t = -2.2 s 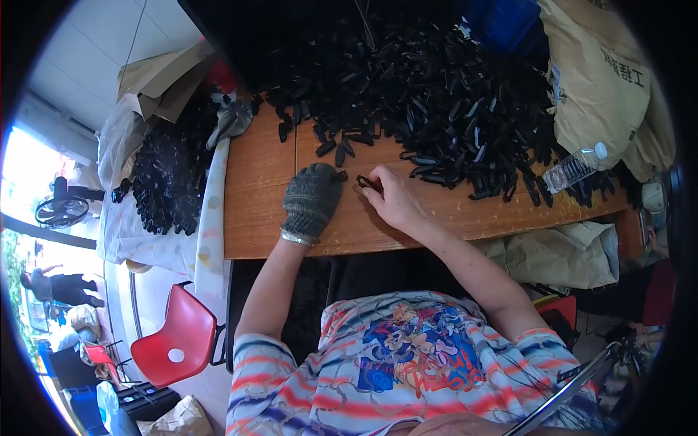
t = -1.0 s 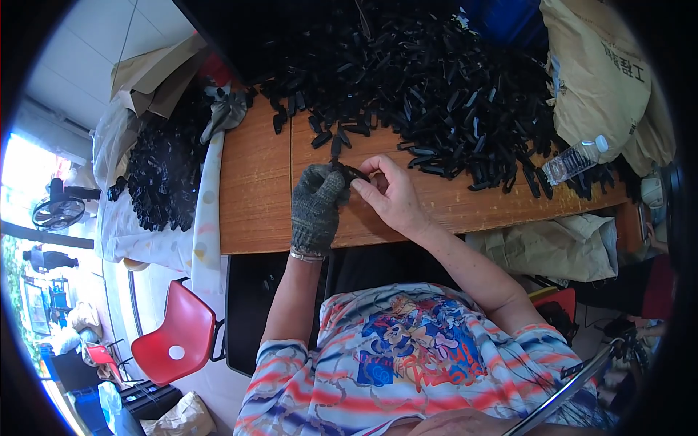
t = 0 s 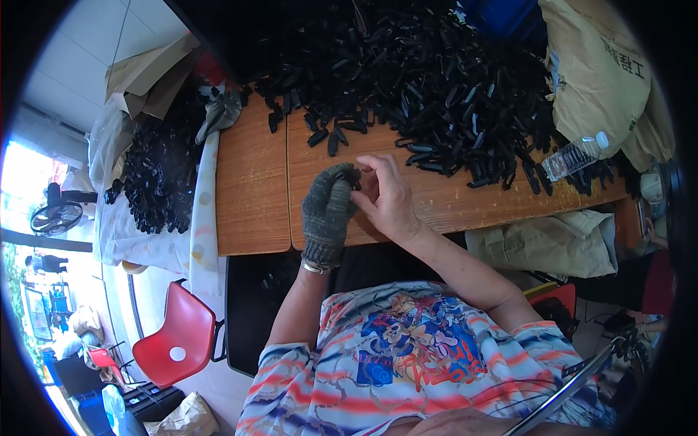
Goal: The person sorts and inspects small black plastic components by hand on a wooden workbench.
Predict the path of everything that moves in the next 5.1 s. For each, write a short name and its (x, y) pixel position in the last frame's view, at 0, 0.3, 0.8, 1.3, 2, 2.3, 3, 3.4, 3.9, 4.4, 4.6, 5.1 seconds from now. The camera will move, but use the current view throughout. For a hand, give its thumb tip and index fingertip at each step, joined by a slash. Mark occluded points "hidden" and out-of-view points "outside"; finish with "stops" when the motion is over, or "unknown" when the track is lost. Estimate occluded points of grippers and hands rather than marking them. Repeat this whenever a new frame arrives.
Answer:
black plastic insert: (333, 144) (333, 144) (333, 144) (332, 147) (332, 150) (339, 159) hidden hidden hidden hidden hidden hidden
black plastic loop frame: hidden hidden hidden (347, 149) (343, 153) (348, 161) (354, 187) hidden hidden hidden hidden hidden
black plastic insert: (317, 137) (317, 137) (317, 137) (317, 137) (317, 137) (317, 137) (317, 137) (317, 137) (317, 137) (317, 137) (317, 137) (317, 156)
black plastic loop frame: hidden hidden hidden hidden hidden (362, 129) (362, 129) (362, 129) (362, 129) (367, 129) (363, 141) (353, 172)
left hand: (348, 182)/(350, 168) (328, 193)/(338, 198) (298, 217)/(290, 199) (335, 156)/(332, 149) (332, 164)/(330, 149) (328, 165)/(326, 150) (341, 181)/(346, 174) (326, 199)/(330, 199) (352, 199)/(352, 189) (278, 236)/(274, 226) (319, 153)/(314, 144) (314, 158)/(305, 157)
right hand: (353, 190)/(360, 164) (326, 216)/(329, 190) (362, 141)/(354, 137) (356, 146)/(358, 141) (343, 160)/(347, 151) (343, 170)/(340, 150) (346, 193)/(347, 161) (317, 218)/(316, 189) (337, 211)/(321, 173) (372, 146)/(368, 135) (371, 141)/(361, 132) (350, 170)/(354, 163)

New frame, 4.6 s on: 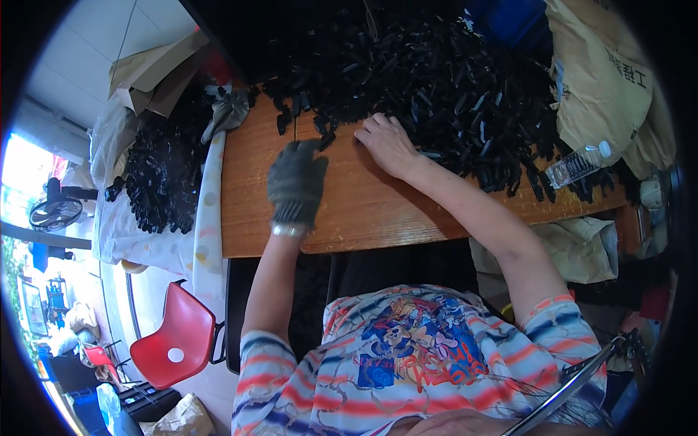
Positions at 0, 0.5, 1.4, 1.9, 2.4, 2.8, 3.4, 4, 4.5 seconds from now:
black plastic insert: (326, 141) (317, 156) (345, 163) (341, 165) hidden hidden hidden hidden hidden
black plastic loop frame: (363, 141) (353, 172) (356, 165) (358, 168) hidden hidden hidden hidden hidden
black plastic loop frame: (390, 141) (390, 141) (390, 141) (390, 141) (390, 141) (390, 141) (376, 153) (354, 190) (356, 181)
black plastic insert: hidden (314, 126) (314, 126) (314, 126) (314, 126) (314, 126) (314, 126) (317, 159) (323, 157)
left hand: (319, 153)/(314, 144) (314, 158)/(305, 157) (338, 168)/(337, 155) (337, 171)/(335, 155) (336, 180)/(348, 179) (304, 216)/(315, 225) (308, 153)/(298, 141) (317, 157)/(304, 164) (324, 162)/(318, 153)
right hand: (371, 141)/(361, 132) (350, 170)/(354, 163) (349, 172)/(348, 160) (350, 177)/(350, 162) (338, 202)/(340, 172) (329, 235)/(324, 211) (384, 153)/(386, 147) (361, 193)/(361, 183) (358, 187)/(359, 176)

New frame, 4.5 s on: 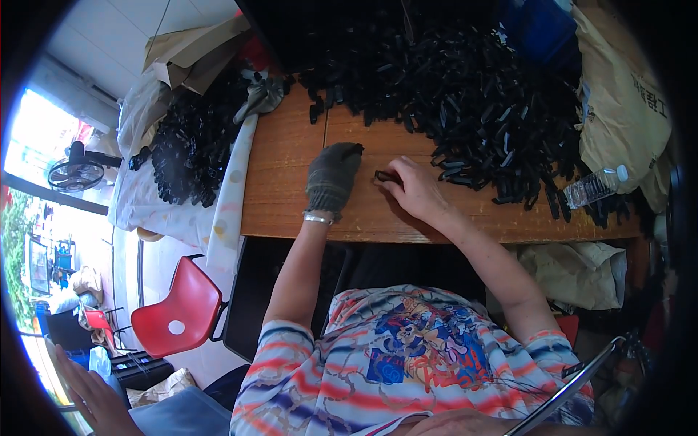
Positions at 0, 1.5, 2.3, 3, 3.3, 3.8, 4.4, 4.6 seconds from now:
black plastic insert: (357, 149) hidden (363, 168) hidden hidden hidden hidden hidden
black plastic insert: hidden hidden hidden (370, 157) (368, 150) (365, 141) (371, 147) (371, 152)
black plastic loop frame: hidden hidden hidden (395, 160) (392, 152) (379, 145) (381, 149) (382, 156)
left hand: (356, 155)/(352, 145) (364, 187)/(373, 186) (372, 118)/(361, 117) (372, 154)/(357, 160) (368, 154)/(360, 146) (367, 152)/(363, 146) (367, 156)/(365, 140) (371, 161)/(370, 145)
right hand: (386, 183)/(389, 174) (359, 203)/(364, 175) (409, 128)/(410, 120) (398, 161)/(401, 155) (388, 157)/(393, 152) (376, 152)/(377, 142) (376, 156)/(377, 144) (376, 161)/(376, 148)

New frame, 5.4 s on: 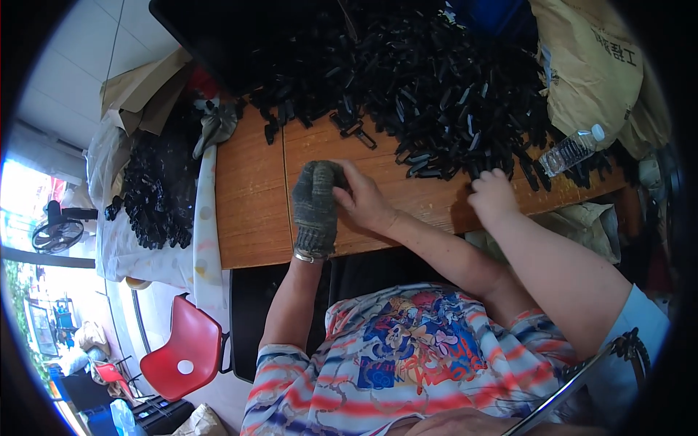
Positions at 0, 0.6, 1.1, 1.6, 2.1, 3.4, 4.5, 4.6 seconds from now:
black plastic loop frame: (365, 140) (365, 140) (360, 136) (354, 163) (357, 145) hidden hidden hidden
black plastic insert: hidden hidden hidden hidden (330, 136) (343, 179) hidden hidden
black plastic loop frame: hidden hidden hidden hidden hidden (373, 149) (349, 176) (356, 179)
left hand: (333, 174)/(338, 168) (330, 178)/(332, 166) (329, 145)/(325, 138) (349, 120)/(336, 118) (332, 143)/(330, 134) (325, 165)/(338, 172) (304, 131)/(302, 122) (304, 136)/(299, 127)
right hand: (326, 189)/(328, 164) (328, 192)/(324, 165) (363, 142)/(365, 129) (358, 168)/(363, 159) (354, 154)/(358, 143) (330, 189)/(338, 173) (344, 178)/(333, 157) (353, 176)/(345, 161)

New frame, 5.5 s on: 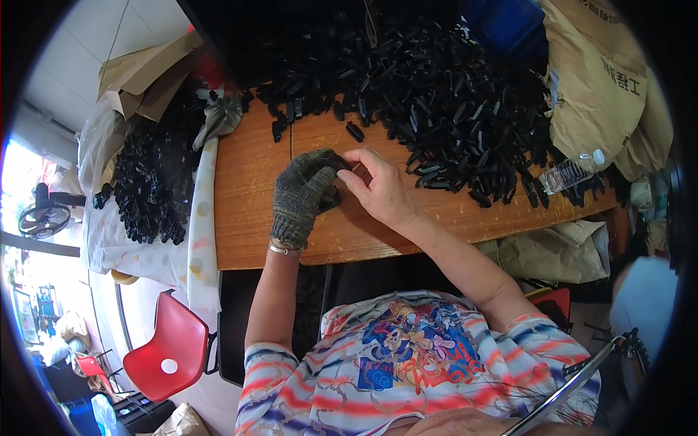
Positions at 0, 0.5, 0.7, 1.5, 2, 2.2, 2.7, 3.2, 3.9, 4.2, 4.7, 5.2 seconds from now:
black plastic insert: (337, 162) (343, 173) (346, 183) hidden hidden hidden hidden hidden hidden hidden hidden hidden
black plastic loop frame: hidden hidden hidden hidden (371, 140) (375, 142) (366, 175) (362, 154) (359, 172) hidden hidden hidden
black plastic insert: (354, 131) (354, 131) (354, 131) hidden hidden hidden (340, 139) (346, 157) (353, 168) (349, 191) hidden hidden
left hand: (330, 168)/(330, 154) (332, 172)/(340, 166) (339, 173)/(348, 174) (358, 130)/(345, 122) (343, 144)/(334, 141) (347, 152)/(335, 146) (340, 149)/(334, 132) (342, 163)/(340, 147) (353, 177)/(351, 158) (340, 184)/(348, 184) (331, 161)/(327, 155) (341, 113)/(335, 107)
right hand: (342, 171)/(344, 157) (343, 184)/(350, 162) (333, 197)/(341, 173) (366, 116)/(361, 107) (386, 157)/(380, 146) (381, 149)/(378, 137) (368, 174)/(374, 170) (362, 165)/(364, 154) (356, 182)/(361, 165) (333, 203)/(346, 182) (351, 147)/(359, 138) (355, 146)/(354, 136)

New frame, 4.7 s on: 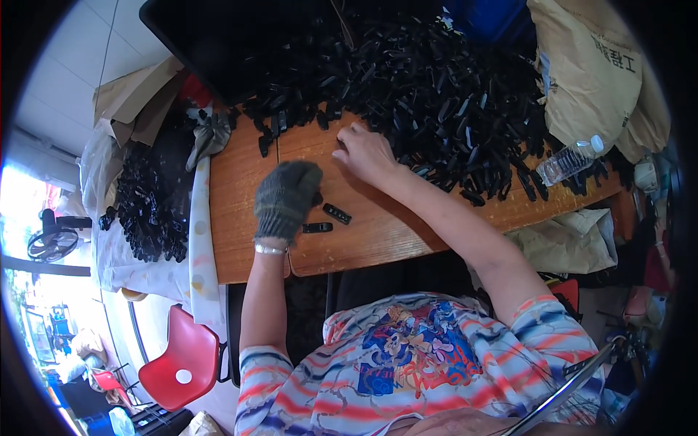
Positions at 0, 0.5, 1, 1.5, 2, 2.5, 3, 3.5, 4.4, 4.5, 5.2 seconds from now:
black plastic loop frame: (342, 144) (335, 148) (348, 184) (352, 152) (345, 164) hidden hidden hidden hidden hidden hidden
black plastic insert: hidden hidden (318, 147) (332, 147) (339, 159) (339, 194) hidden hidden hidden hidden hidden
black plastic loop frame: hidden hidden hidden hidden hidden (366, 162) (364, 169) (361, 176) stops
left hand: (314, 173)/(311, 167) (323, 123)/(317, 117) (318, 148)/(313, 140) (333, 155)/(330, 144) (332, 165)/(332, 151) (331, 187)/(337, 183) (323, 195)/(320, 191) (364, 126)/(352, 126) (371, 131)/(358, 119) (376, 125)/(364, 115) (340, 141)/(338, 137)
right hand: (335, 156)/(343, 145) (340, 154)/(338, 144) (354, 187)/(357, 176) (352, 161)/(355, 150) (344, 171)/(346, 158) (329, 208)/(333, 184) (351, 186)/(350, 166) (366, 182)/(367, 169) stops

